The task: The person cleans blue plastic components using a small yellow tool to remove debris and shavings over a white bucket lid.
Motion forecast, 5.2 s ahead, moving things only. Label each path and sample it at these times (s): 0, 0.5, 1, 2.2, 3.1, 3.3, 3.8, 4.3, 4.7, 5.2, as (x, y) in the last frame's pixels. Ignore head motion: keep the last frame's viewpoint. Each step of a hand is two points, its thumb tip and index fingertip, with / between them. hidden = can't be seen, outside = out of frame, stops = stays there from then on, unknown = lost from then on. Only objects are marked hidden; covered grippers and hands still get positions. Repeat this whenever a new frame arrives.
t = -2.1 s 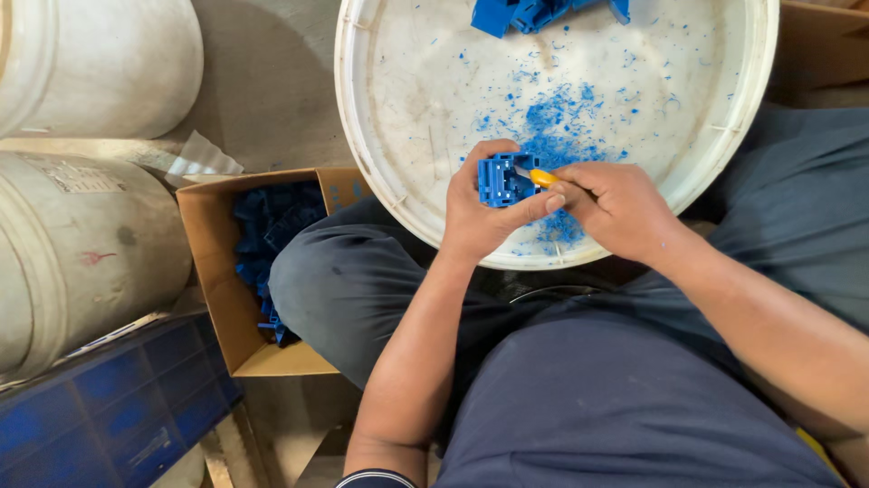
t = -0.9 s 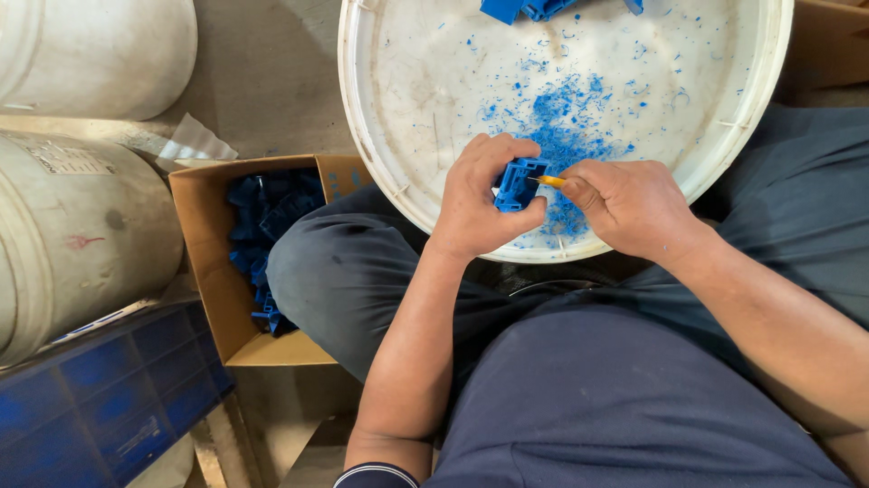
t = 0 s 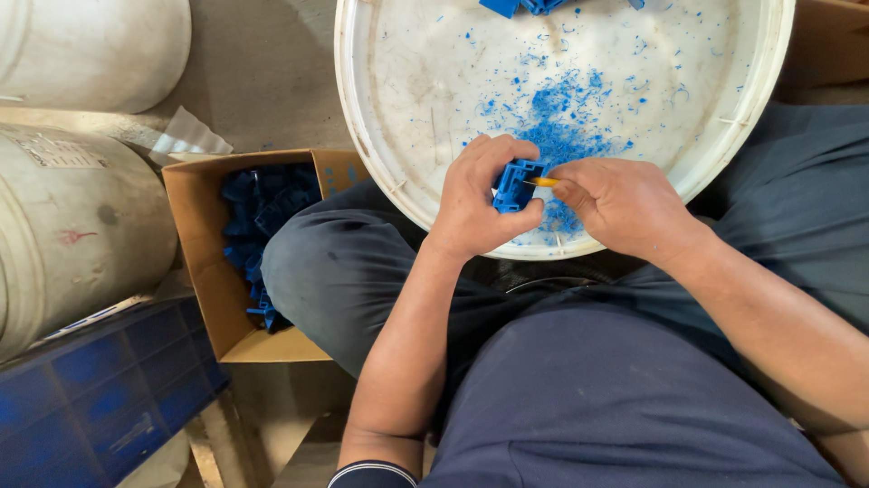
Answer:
left hand: (535, 201)/(532, 159) (553, 191)/(522, 149) (560, 193)/(523, 146) (562, 183)/(526, 144) (559, 193)/(523, 142) (558, 194)/(525, 144) (557, 193)/(526, 145) (558, 192)/(528, 145) (555, 194)/(525, 146) (540, 201)/(529, 148)
right hand: (556, 186)/(554, 183) (556, 182)/(555, 155) (557, 172)/(560, 182) (563, 184)/(556, 165) (562, 182)/(554, 157) (565, 183)/(552, 155) (566, 184)/(551, 157) (567, 185)/(549, 157) (559, 182)/(550, 171) (552, 184)/(547, 176)

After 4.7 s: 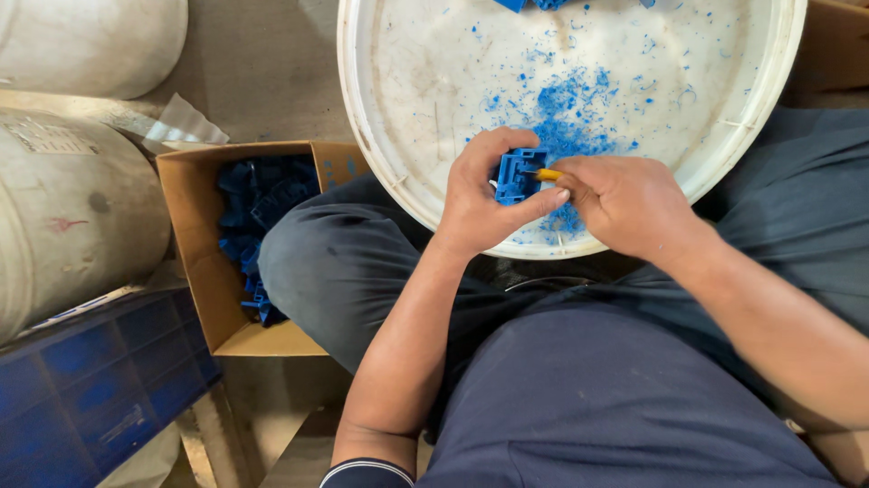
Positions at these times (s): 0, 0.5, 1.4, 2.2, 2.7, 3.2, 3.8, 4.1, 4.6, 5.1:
yellow utility knife: (549, 175) (549, 180) (550, 183) (548, 177) (552, 182) (548, 187) (546, 182) (548, 176) (581, 155) (612, 128)
blue plastic housing: (520, 175) (517, 172) (518, 175) (523, 175) (516, 175) (523, 178) (524, 181) (525, 180) (545, 155) (560, 162)
left hand: (561, 194)/(533, 144) (546, 200)/(536, 146) (556, 202)/(540, 151) (565, 208)/(545, 149) (556, 208)/(535, 149) (560, 213)/(545, 155) (561, 216)/(542, 156) (563, 213)/(542, 155) (552, 188)/(538, 126) (577, 186)/(554, 150)
right hand: (564, 182)/(555, 170) (558, 184)/(551, 175) (565, 195)/(556, 170) (561, 181)/(558, 174) (563, 185)/(558, 176) (559, 192)/(553, 187) (559, 187)/(561, 182) (560, 180)/(563, 178) (562, 180)/(565, 127) (584, 152)/(573, 135)

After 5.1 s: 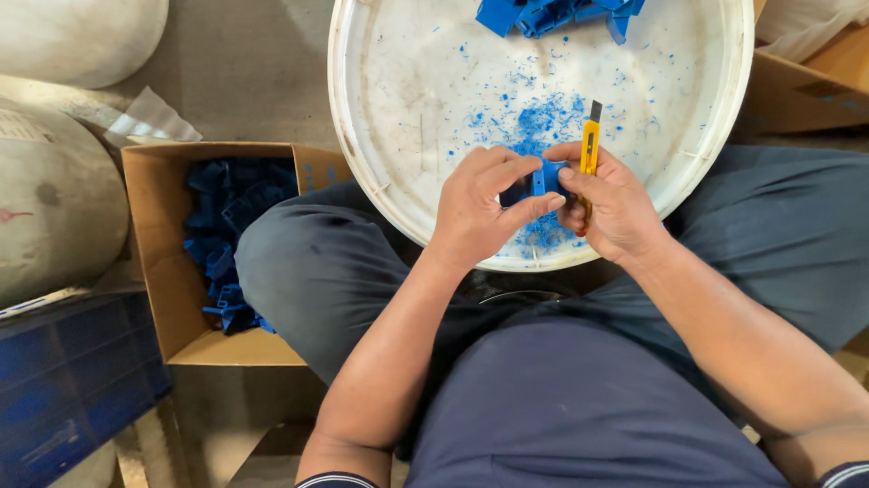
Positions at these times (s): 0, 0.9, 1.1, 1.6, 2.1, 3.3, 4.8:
yellow utility knife: (589, 152) (694, 6) outside (649, 88) (624, 161) (591, 103) (534, 180)
blue plastic housing: hidden outside outside (581, 72) (515, 160) (482, 152) (507, 185)
left hand: (558, 203)/(538, 168) (243, 251)/(175, 253) (439, 198)/(413, 162) (495, 143)/(523, 140) (548, 188)/(514, 126) (470, 96)/(483, 120) (520, 126)/(517, 130)
right hand: (563, 173)/(553, 157) (653, 31)/(662, 10) outside (609, 99)/(634, 66) (603, 177)/(595, 139) (582, 127)/(572, 98) (492, 226)/(534, 183)

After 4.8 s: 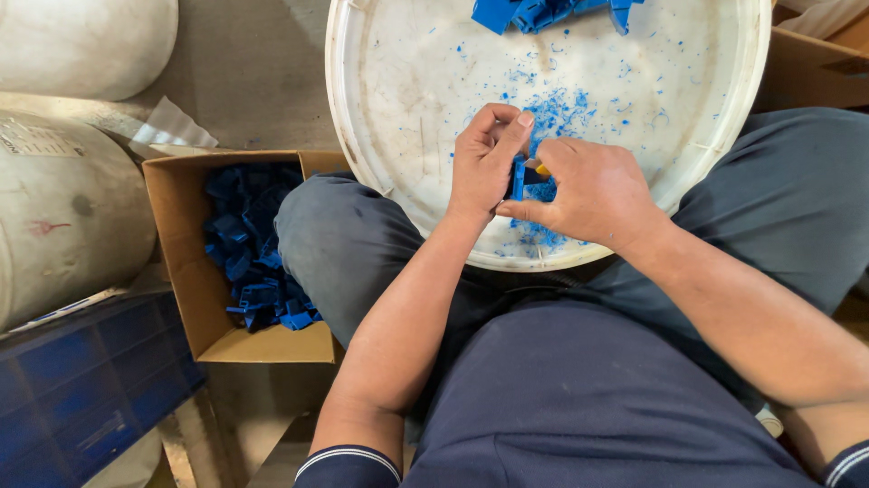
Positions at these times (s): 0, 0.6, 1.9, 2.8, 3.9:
yellow utility knife: (543, 169) (541, 185) (542, 173) (542, 178) (569, 142)
right hand: (503, 216)/(543, 173) (504, 209)/(549, 194) (501, 204)/(548, 180) (498, 204)/(551, 184) (532, 168)/(566, 152)

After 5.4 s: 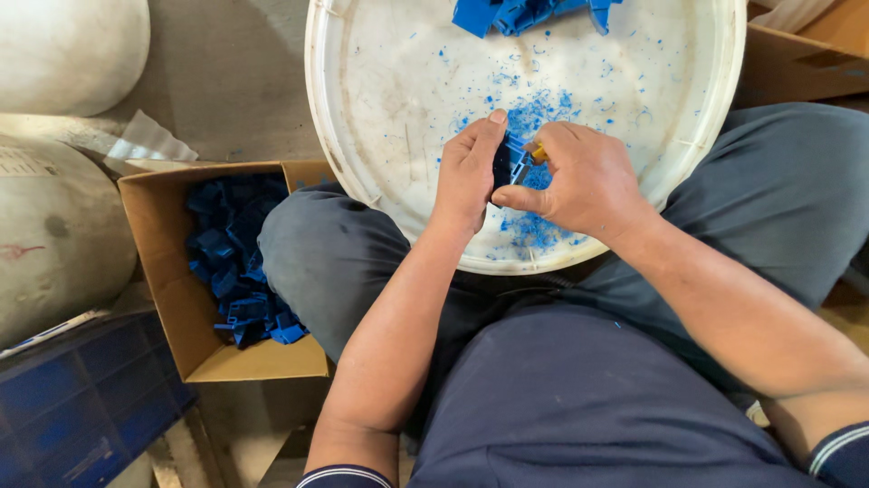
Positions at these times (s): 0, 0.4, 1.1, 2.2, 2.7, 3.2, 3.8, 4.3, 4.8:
yellow utility knife: (538, 153) (538, 165) (545, 150) (542, 162) (531, 164) (519, 167) (523, 167) (537, 155) (550, 144)
blue plastic housing: (512, 161) (514, 160) (511, 132) (509, 132) (499, 160) (503, 158) (505, 159) (506, 158) (510, 155)
left hand: (497, 114)/(503, 147) (501, 114)/(509, 147) (502, 138)/(501, 139) (506, 137)/(502, 137) (474, 103)/(483, 136) (483, 103)/(482, 142) (486, 103)/(484, 145) (488, 103)/(488, 143) (502, 104)/(503, 132)
right hand: (494, 203)/(547, 161) (499, 197)/(549, 174) (507, 174)/(549, 166) (506, 168)/(555, 179) (521, 163)/(518, 161) (517, 170)/(518, 163) (517, 171)/(519, 156) (523, 151)/(523, 145) (515, 188)/(541, 146)

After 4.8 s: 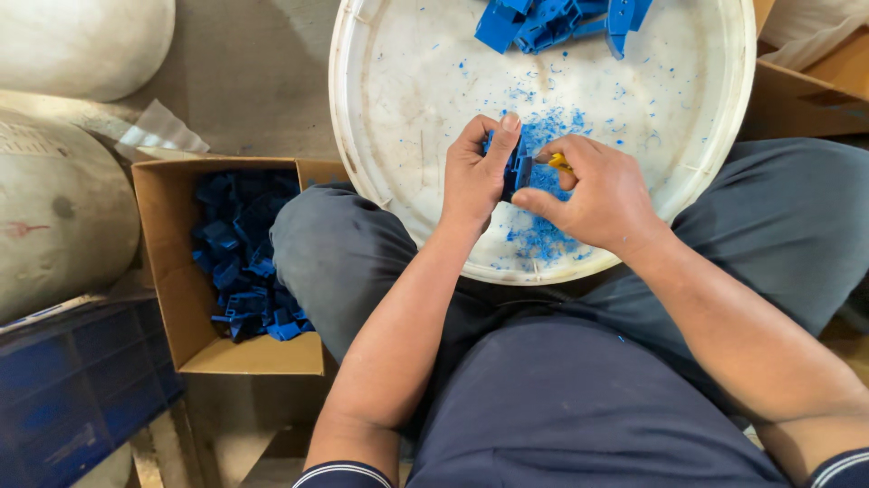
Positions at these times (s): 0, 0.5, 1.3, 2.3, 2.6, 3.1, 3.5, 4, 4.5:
yellow utility knife: (557, 160) (547, 168) (544, 170) (543, 175) (541, 182) (541, 187) (541, 185) (540, 187) (539, 196)
right hand: (520, 201)/(548, 161) (507, 220)/(551, 177) (503, 233)/(549, 179) (505, 220)/(549, 185) (504, 214)/(549, 188) (507, 215)/(550, 198) (503, 214)/(547, 192) (500, 213)/(547, 193) (501, 210)/(552, 204)

